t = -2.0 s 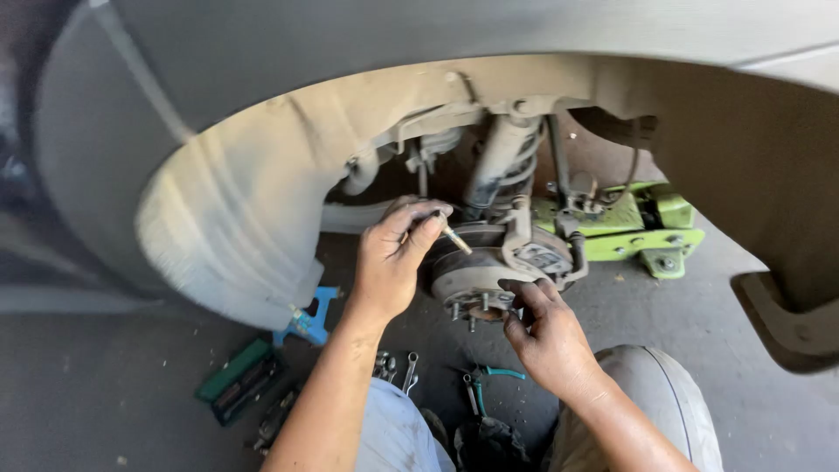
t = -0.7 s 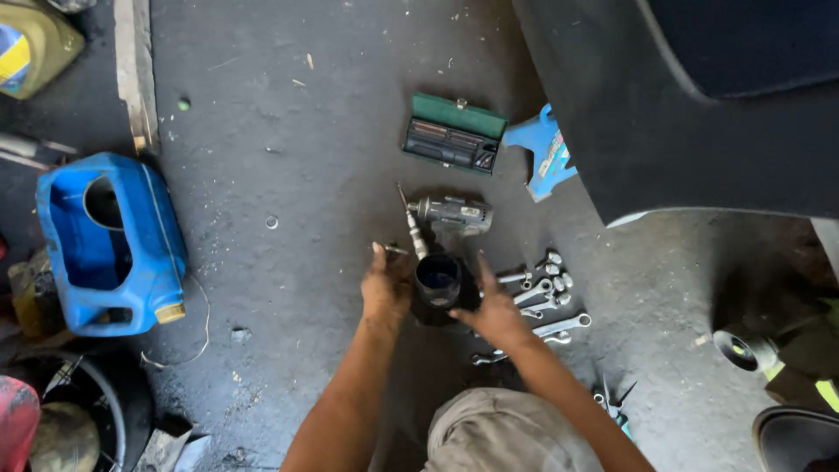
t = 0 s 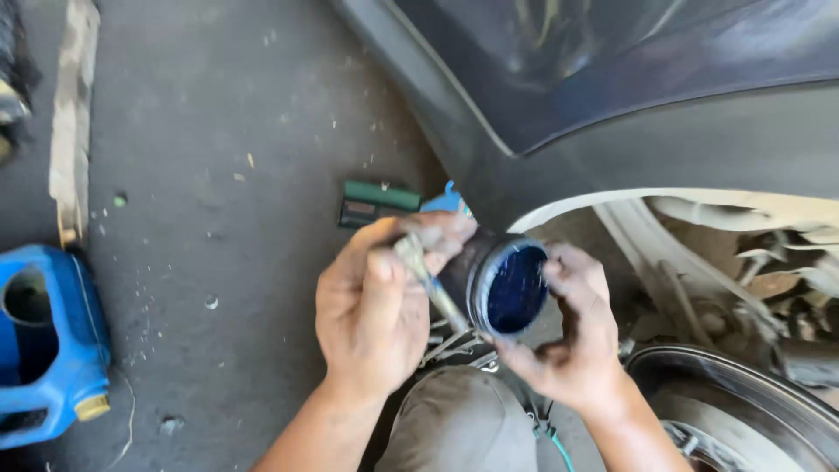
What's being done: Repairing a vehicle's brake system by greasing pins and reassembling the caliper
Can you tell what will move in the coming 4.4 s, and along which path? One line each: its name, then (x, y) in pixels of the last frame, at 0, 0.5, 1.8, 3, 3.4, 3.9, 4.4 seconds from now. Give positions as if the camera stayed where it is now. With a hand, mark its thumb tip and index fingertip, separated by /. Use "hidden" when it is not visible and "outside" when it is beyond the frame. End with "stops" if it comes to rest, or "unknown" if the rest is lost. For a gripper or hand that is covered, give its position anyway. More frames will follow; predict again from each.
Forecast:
metal caliper guide pin: (431, 283) outside (443, 263) (406, 306) (708, 355) (821, 432) outside
dark jar of blue grease: (496, 283) (653, 443) (469, 299) (422, 349) (422, 349) hidden hidden
right hand: (503, 333)/(548, 264) (580, 463)/(643, 387) (477, 336)/(509, 255) (486, 356)/(491, 315) outside/(809, 407) outside outside

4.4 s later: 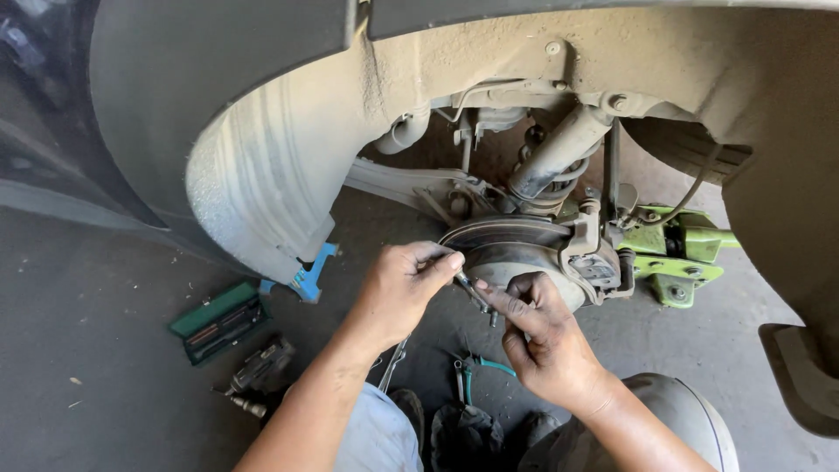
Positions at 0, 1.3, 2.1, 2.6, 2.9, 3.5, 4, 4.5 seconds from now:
metal caliper guide pin: (469, 288) (467, 264) (505, 269) (508, 270) (511, 274) (480, 257) (484, 234) (550, 165)
left hand: (456, 266)/(461, 267) (451, 277)/(466, 257) (491, 322)/(508, 297) (491, 324)/(509, 298) (492, 327)/(511, 300) (453, 269)/(458, 246) (462, 220)/(469, 210) (547, 159)/(551, 164)
right hand: (515, 331)/(477, 290) (505, 312)/(489, 264) (542, 299)/(531, 259) (534, 297)/(529, 251) (539, 294)/(534, 248) (514, 301)/(500, 264) (525, 321)/(518, 302) (482, 382)/(479, 368)

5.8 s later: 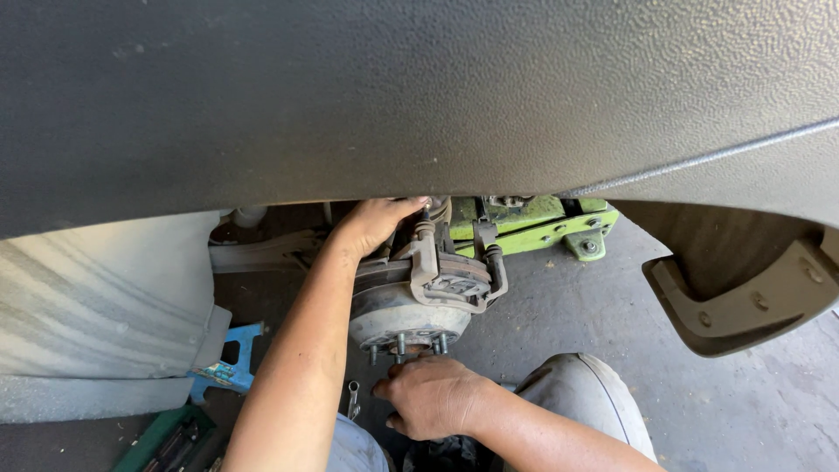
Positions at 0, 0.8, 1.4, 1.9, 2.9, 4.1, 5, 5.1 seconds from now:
metal caliper guide pin: (426, 207) (433, 209) (423, 230) (421, 219) (427, 219) (432, 214) (455, 204) (455, 204)
left hand: (423, 202)/(422, 186) (430, 208)/(414, 232) (442, 246)/(426, 229) (417, 210)/(417, 222) (427, 209)/(419, 199) (437, 210)/(425, 203) (417, 198)/(414, 193) (393, 242)/(393, 228)
right hand: (399, 422)/(393, 398) (399, 415)/(400, 394) (397, 414)/(399, 392) (404, 408)/(407, 386) (403, 409)/(408, 387) (411, 405)/(417, 381) (467, 388)/(440, 379) (477, 402)/(446, 387)

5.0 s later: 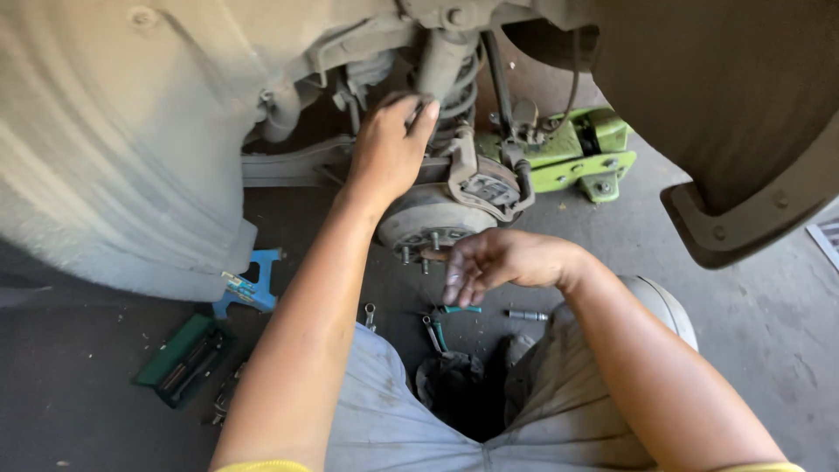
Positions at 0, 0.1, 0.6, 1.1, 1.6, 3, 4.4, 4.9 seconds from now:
dirty green rag: (451, 383) (451, 383) (451, 383) (464, 386) (444, 375) (358, 224) (426, 344) (426, 344)
left hand: (438, 109)/(432, 111) (415, 148)/(413, 141) (341, 273)/(342, 265) (321, 315)/(306, 330) (325, 295)/(318, 293) (310, 221)/(341, 237) (180, 269)/(281, 187) (353, 241)/(313, 210)
right hand: (478, 289)/(453, 281) (487, 299)/(458, 287) (444, 355)/(451, 347) (447, 365)/(448, 357) (428, 362)/(432, 351) (348, 276)/(365, 283) (409, 244)/(392, 209) (509, 219)/(498, 199)

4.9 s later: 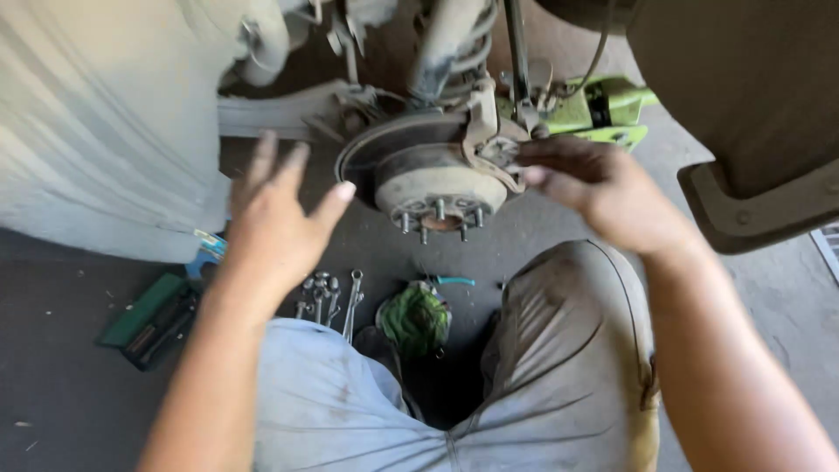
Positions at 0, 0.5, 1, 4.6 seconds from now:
left hand: (346, 192)/(300, 151) (418, 150)/(396, 121) (384, 215)/(376, 187) unknown
right hand: (534, 181)/(521, 158) (592, 170)/(600, 138) (633, 172)/(639, 134) (604, 155)/(592, 147)

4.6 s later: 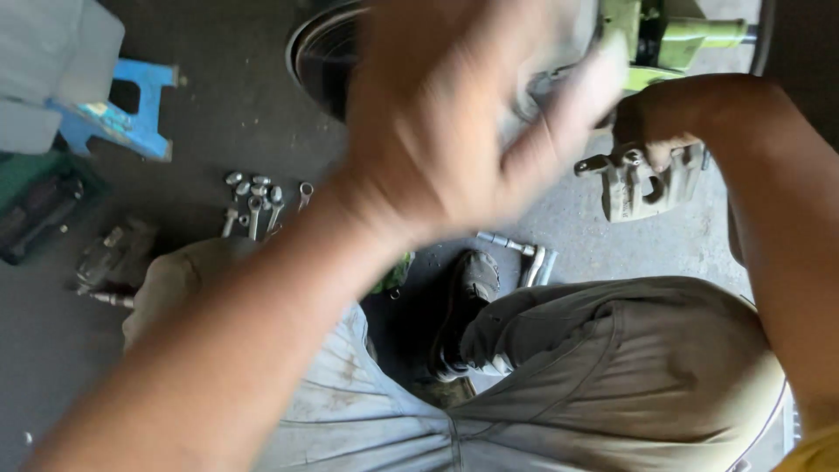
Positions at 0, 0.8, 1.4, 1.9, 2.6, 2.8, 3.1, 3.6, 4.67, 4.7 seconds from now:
gray brake caliper: (649, 177) (645, 197) (734, 154) outside outside outside outside outside outside outside
right hand: (736, 117)/(713, 98) (717, 180)/(688, 147) outside (724, 52)/(703, 56) outside outside outside outside unknown

